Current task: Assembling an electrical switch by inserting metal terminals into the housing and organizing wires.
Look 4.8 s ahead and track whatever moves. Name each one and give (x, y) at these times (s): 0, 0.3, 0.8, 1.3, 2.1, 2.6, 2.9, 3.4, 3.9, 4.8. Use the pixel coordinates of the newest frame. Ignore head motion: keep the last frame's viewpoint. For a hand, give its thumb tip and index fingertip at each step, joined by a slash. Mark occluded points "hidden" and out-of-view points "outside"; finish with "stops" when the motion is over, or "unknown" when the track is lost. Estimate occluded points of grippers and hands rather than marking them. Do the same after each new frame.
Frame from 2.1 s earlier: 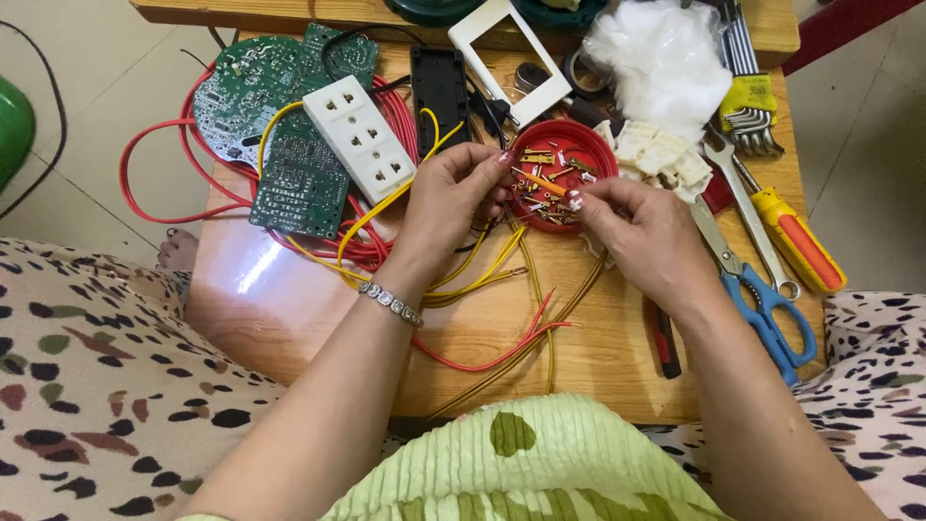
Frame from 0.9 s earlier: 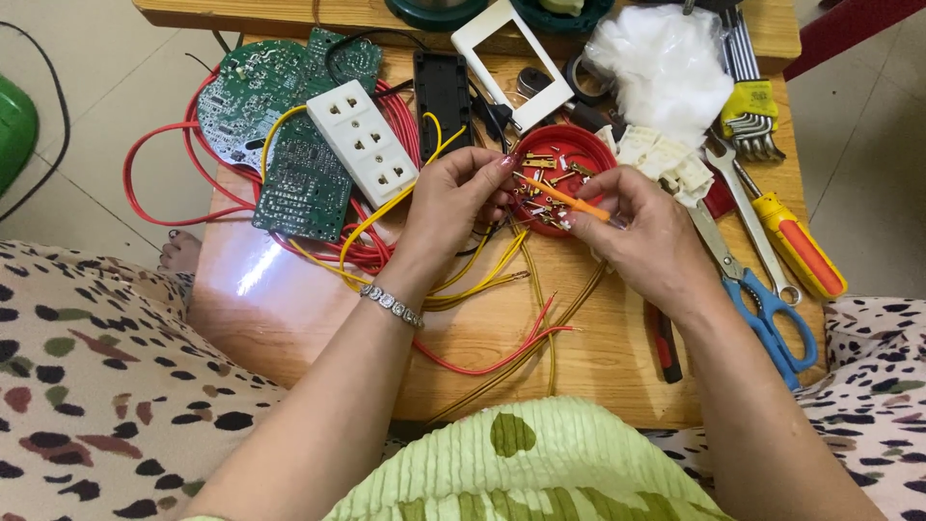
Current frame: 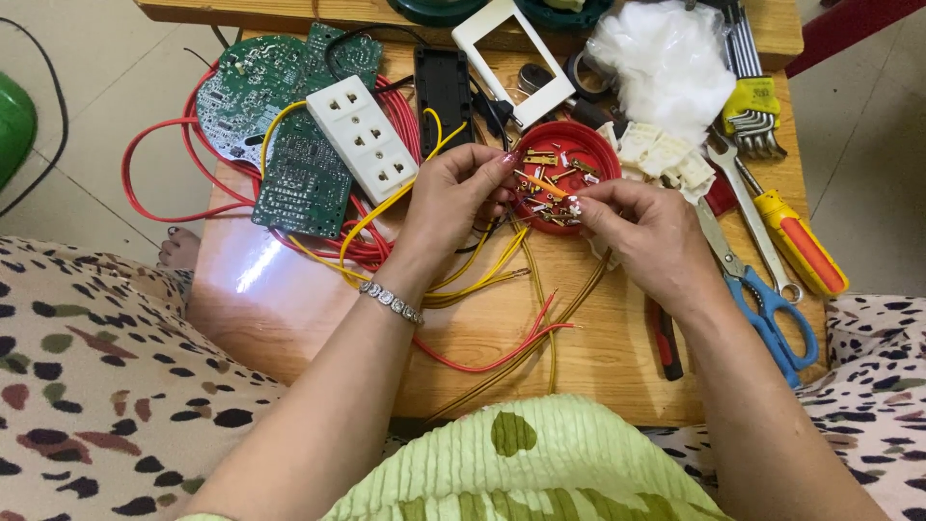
small orange screwdriver: (558, 192) (560, 196) (561, 197) (559, 198) (594, 177) (638, 163) (639, 163) (582, 171) (595, 167) (603, 158)
brass switch terminal: (515, 152) (518, 153) (519, 152) (518, 154) (558, 204) (591, 177) (590, 174) (551, 190) (559, 180) (561, 175)
left hand: (506, 158)/(510, 160) (510, 159)/(514, 161) (511, 160)/(515, 161) (509, 162)/(511, 164) (547, 209)/(547, 209) (550, 230)/(544, 203) (543, 229)/(537, 208) (546, 205)/(546, 192) (542, 203)/(557, 176) (538, 189)/(548, 194)
right hand: (585, 207)/(577, 205) (587, 200)/(579, 216) (577, 208)/(578, 205) (580, 211)/(581, 208) (572, 199)/(575, 194) (604, 180)/(608, 178) (608, 181)/(611, 167) (571, 193)/(571, 196) (572, 190)/(575, 191) (581, 188)/(580, 182)

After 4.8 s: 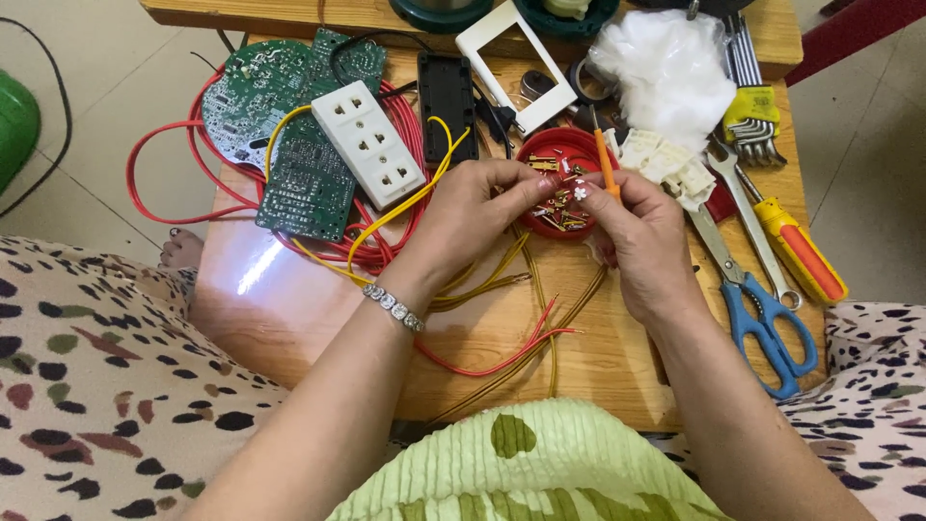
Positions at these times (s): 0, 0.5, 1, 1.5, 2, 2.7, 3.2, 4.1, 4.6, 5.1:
small orange screwdriver: (605, 159) (585, 155) (553, 181) (551, 186) (551, 192) (552, 202) (558, 205) (555, 198) (559, 202) (564, 209)
brass switch terminal: (563, 175) (543, 170) (517, 143) (515, 139) (519, 148) (526, 158) stops
left hand: (540, 190)/(549, 194) (536, 191)/(542, 179) (509, 149)/(516, 145) (508, 149)/(511, 144) (512, 153)/(516, 151) (516, 165)/(518, 163) stops
right hand: (582, 189)/(582, 183) (584, 181)/(574, 174) (570, 202)/(562, 177) (571, 207)/(562, 181) (569, 208)/(560, 183) (566, 217)/(559, 194) (559, 225)/(558, 196) (561, 219)/(559, 196) (566, 220)/(560, 191) (561, 229)/(561, 197)

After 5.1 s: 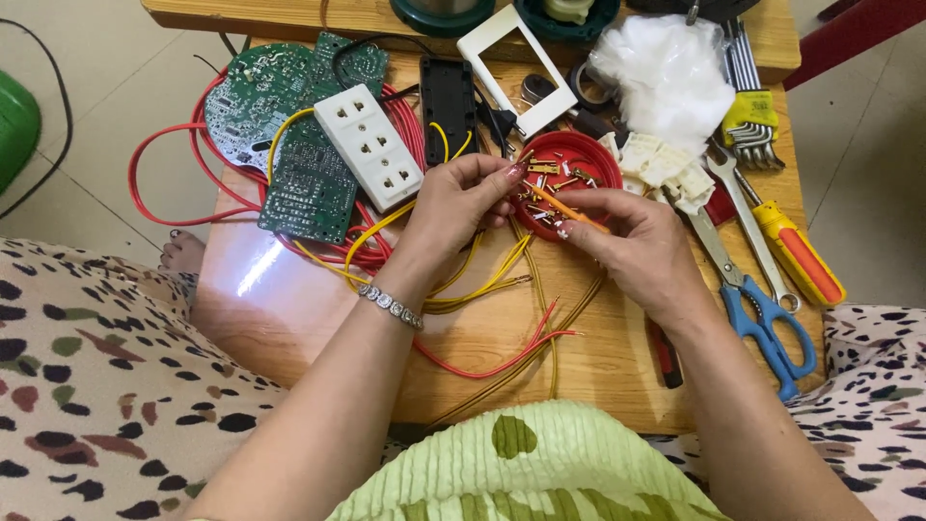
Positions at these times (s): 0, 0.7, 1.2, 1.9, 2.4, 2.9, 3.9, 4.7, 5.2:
small orange screwdriver: (564, 210) (556, 201) (556, 200) (592, 200) (592, 188) (595, 182) (598, 178) (634, 166) (597, 175)
brass switch terminal: (525, 161) (524, 158) (523, 157) (525, 155) (557, 213) (560, 210) (561, 202) (590, 183) (563, 202)
left hand: (513, 169)/(516, 169) (512, 166)/(514, 166) (515, 163)/(515, 164) (517, 164)/(518, 165) (547, 228)/(549, 220) (547, 222)/(550, 213) (544, 215)/(544, 208) (554, 232)/(550, 202) (554, 216)/(557, 207)
right hand: (561, 230)/(561, 198) (572, 220)/(564, 203) (573, 225)/(560, 197) (575, 214)/(579, 186) (571, 208)/(572, 205) (574, 203)/(578, 208) (575, 197)/(575, 203) (604, 177)/(603, 192) (576, 195)/(581, 203)

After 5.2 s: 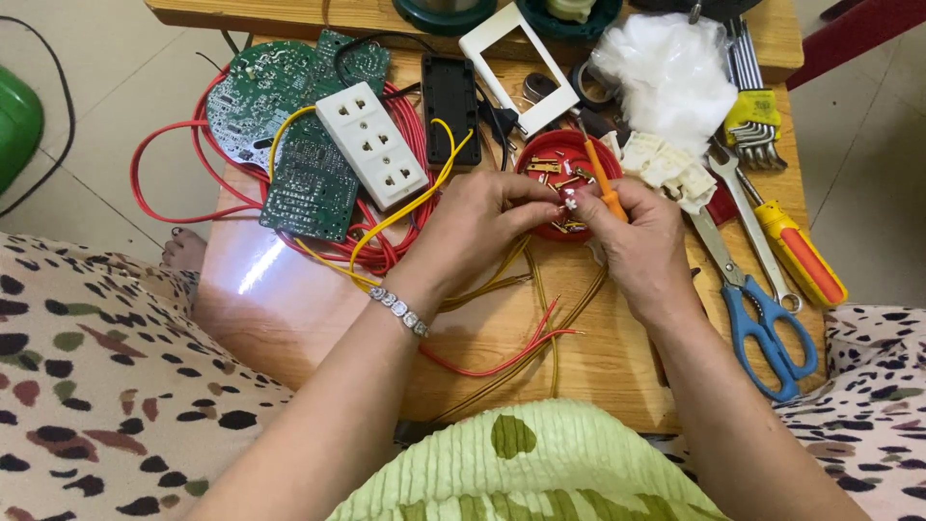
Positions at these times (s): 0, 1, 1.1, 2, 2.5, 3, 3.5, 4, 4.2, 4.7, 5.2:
small orange screwdriver: (599, 172) (563, 192) (563, 196) (558, 189) (556, 195) (564, 199) (567, 200) (559, 192) (572, 198) stops
brass switch terminal: (564, 200) (512, 141) (513, 142) (516, 140) (517, 154) stops
left hand: (555, 213)/(559, 204) (504, 147)/(514, 153) (507, 150)/(515, 155) (509, 151)/(520, 155) (511, 158)/(519, 162) stops
right hand: (578, 193)/(582, 200) (574, 210)/(570, 187) (573, 211)/(570, 186) (578, 201)/(568, 184) (579, 205)/(566, 194) (574, 215)/(576, 199) (574, 217)/(578, 193) (584, 202)/(574, 198) (580, 219)/(585, 197) (579, 220)/(583, 190) (573, 227)/(583, 195)

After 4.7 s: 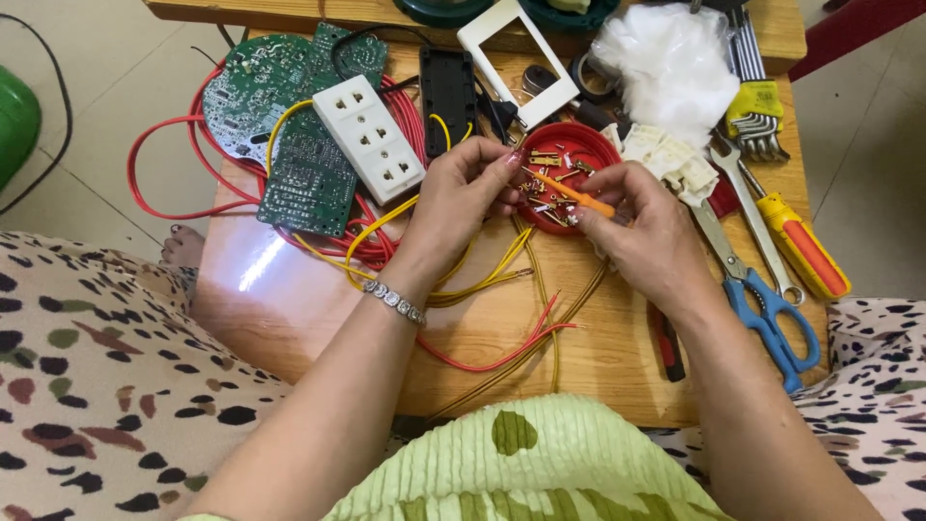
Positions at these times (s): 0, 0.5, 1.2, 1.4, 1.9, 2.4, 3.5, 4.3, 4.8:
right hand: (579, 219)/(584, 188) (574, 225)/(584, 194) (576, 217)/(579, 201) (588, 204)/(580, 203) (581, 216)/(590, 196) (581, 216)/(585, 199) (580, 216)/(581, 195) (586, 211)/(579, 202) (583, 204)/(575, 210)

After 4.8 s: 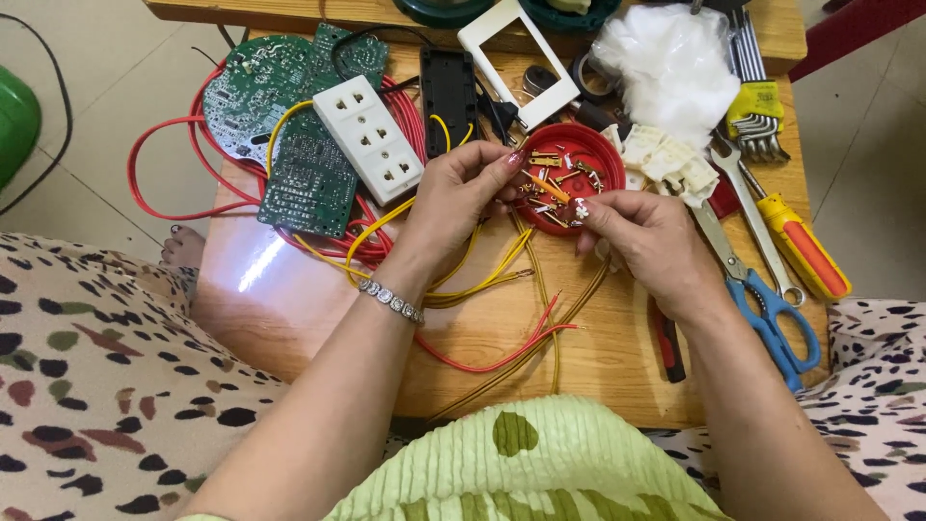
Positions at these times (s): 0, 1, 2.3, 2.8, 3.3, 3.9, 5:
small orange screwdriver: (558, 194) (558, 198) (615, 165) (603, 172) (754, 151) (735, 145) (626, 171)
brass switch terminal: (522, 148) (522, 151) (565, 179) (571, 206) (705, 163) hidden (705, 171)
left hand: (512, 157)/(518, 155) (514, 161)/(521, 161) (547, 201)/(545, 195) (555, 219)/(559, 208) (530, 216)/(525, 207) (522, 223)/(519, 191) (502, 191)/(517, 149)
right hand: (583, 204)/(575, 210) (583, 208)/(573, 218) (589, 192)/(583, 178) (581, 200)/(585, 199) (720, 165)/(716, 167) (707, 155)/(707, 155) (613, 195)/(612, 186)

